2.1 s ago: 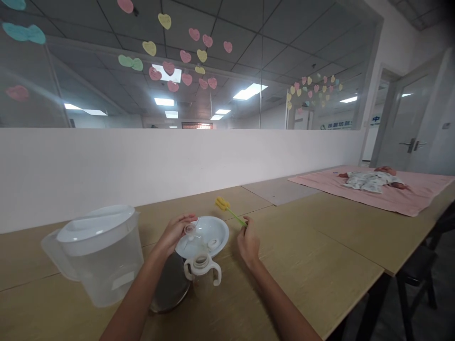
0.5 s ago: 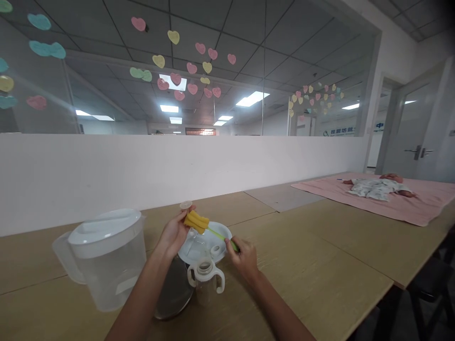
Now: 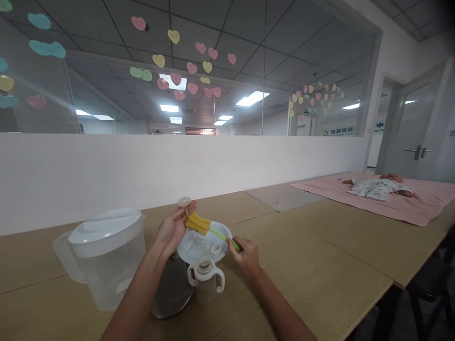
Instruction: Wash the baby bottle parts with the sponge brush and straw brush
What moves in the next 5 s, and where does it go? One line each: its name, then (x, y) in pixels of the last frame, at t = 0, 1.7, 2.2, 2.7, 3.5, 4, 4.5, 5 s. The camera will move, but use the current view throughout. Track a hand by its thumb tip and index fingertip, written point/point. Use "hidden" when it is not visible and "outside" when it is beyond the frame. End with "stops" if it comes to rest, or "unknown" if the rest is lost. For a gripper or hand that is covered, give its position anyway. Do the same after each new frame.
yellow sponge brush with green handle: (212, 231) (219, 230) (220, 228) stops
weighted bottle straw with disc top: (184, 213) (176, 285) stops
left hand: (186, 209)/(191, 202) (177, 245)/(169, 249) (196, 253)/(196, 260) (201, 252)/(205, 247) (207, 249)/(208, 245) (205, 248)/(201, 236) (206, 248)/(201, 244) unknown
right hand: (229, 241)/(233, 251) (238, 235)/(241, 247) (239, 234)/(241, 246) stops

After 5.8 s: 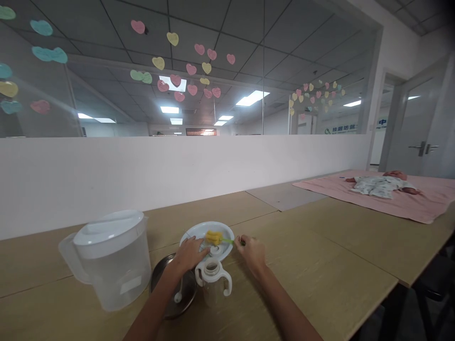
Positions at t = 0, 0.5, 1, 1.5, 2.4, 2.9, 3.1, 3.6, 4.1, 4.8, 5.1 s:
yellow sponge brush with green handle: (225, 241) (224, 228) (228, 236) (232, 232) (231, 228) stops
clear plastic bottle cap: (199, 246) (199, 224) (206, 230) (208, 226) (171, 262) (166, 267) stops
clear silicone nipple: (207, 252) (207, 252) (207, 252) (207, 252) (207, 252) (205, 250) (205, 250) (203, 248) (198, 234) (201, 215) (203, 217)
left hand: (209, 248)/(206, 244) (201, 227)/(206, 217) (207, 217)/(212, 228) (208, 231)/(215, 215) (173, 262)/(181, 254) unknown
right hand: (239, 236)/(242, 245) (244, 231)/(248, 245) (250, 233)/(255, 249) (250, 231)/(255, 247) (251, 230)/(255, 245) stops

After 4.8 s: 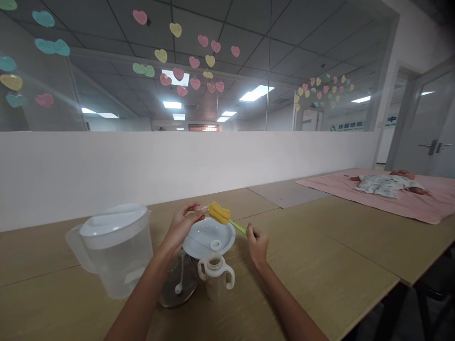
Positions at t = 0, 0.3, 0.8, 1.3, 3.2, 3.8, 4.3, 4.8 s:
clear silicone nipple: (203, 210) (205, 211) (207, 213) (206, 213) hidden (169, 283) stops
white bottle collar ring: (215, 245) (215, 245) (215, 245) (215, 245) (215, 245) (215, 245) (215, 249) (208, 229)

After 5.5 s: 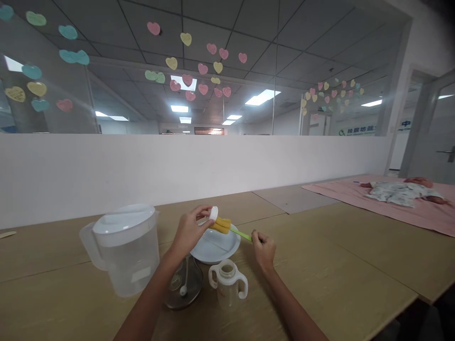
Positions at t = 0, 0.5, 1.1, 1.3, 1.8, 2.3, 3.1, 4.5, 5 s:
yellow sponge brush with green handle: (235, 230) (229, 230) (228, 230) (230, 229) (230, 226) (246, 222) (220, 248) (235, 247) (237, 261)
clear baby bottle with white handles: (228, 283) (228, 283) (228, 283) (228, 283) (228, 288) (205, 227) (210, 236) (226, 284) (225, 284)
white bottle collar ring: (213, 214) (196, 230) (175, 280) stops
left hand: (213, 220)/(213, 209) (196, 237)/(201, 223) (184, 269)/(181, 268) (197, 245)/(196, 253) (232, 296)/(229, 277) (216, 231)/(213, 216) (212, 239)/(223, 230) (236, 288)/(231, 263) (182, 269)/(186, 270)
right hand: (255, 233)/(259, 245) (258, 231)/(262, 244) (259, 230)/(263, 244) (259, 230)/(263, 244) (259, 230)/(262, 243) (263, 228)/(266, 242) (244, 240)/(247, 254) (249, 246)/(249, 253) (250, 241)/(252, 250)

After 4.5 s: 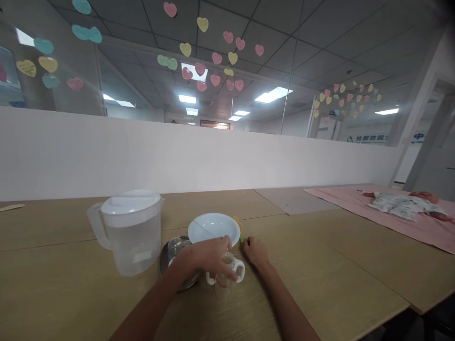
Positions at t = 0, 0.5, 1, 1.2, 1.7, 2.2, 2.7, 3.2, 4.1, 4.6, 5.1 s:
yellow sponge brush with green handle: (242, 239) (245, 247) stops
weighted bottle straw with disc top: (188, 261) (188, 261) (181, 268) (176, 264) (194, 207) (196, 206) (202, 204) (205, 209) (223, 217) (212, 212) (209, 210)
thin wire straw brush: (210, 231) (210, 231) (210, 231) (208, 233) (224, 179) (237, 180) (243, 180) (234, 193) (248, 200) (230, 202) (226, 196)
left hand: (234, 278)/(231, 254) (182, 256)/(185, 257) (182, 260)/(185, 258) (183, 255)/(183, 253) (201, 209)/(202, 207) (207, 205)/(211, 198) (210, 204)/(212, 201) (212, 205)/(212, 204) (232, 221)/(233, 235) (217, 212)/(219, 222) (215, 210)/(211, 224)
right hand: (247, 241)/(247, 247) (249, 236)/(250, 245) (227, 228)/(225, 232) (217, 239)/(218, 241) (219, 199)/(218, 194) (211, 197)/(211, 196) (214, 197)/(214, 197) (262, 177)/(241, 189) (290, 198)/(266, 201) (252, 179)/(240, 198) (235, 181)/(232, 181)

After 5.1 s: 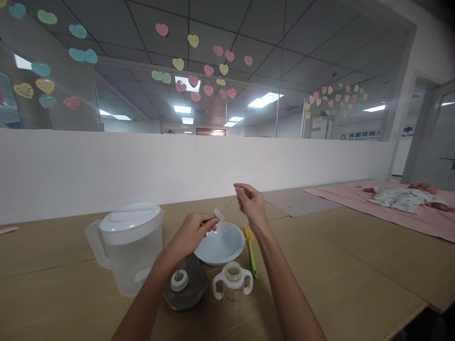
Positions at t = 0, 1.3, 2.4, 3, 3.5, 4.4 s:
weighted bottle straw with disc top: (213, 221) (208, 212) (218, 213) (219, 213) (215, 214) (216, 216)
thin wire straw brush: (229, 204) (218, 203) (226, 202) (229, 200) (220, 204) (230, 202)
left hand: (218, 218)/(216, 234) (214, 210)/(213, 223) (222, 216)/(226, 219) (218, 211)/(223, 214) (221, 222)/(223, 220) (222, 217)/(225, 219)
right hand: (237, 187)/(233, 187) (217, 198)/(215, 195) (230, 190)/(227, 203) (233, 189)/(227, 198) (223, 194)/(218, 202) (235, 187)/(233, 193)

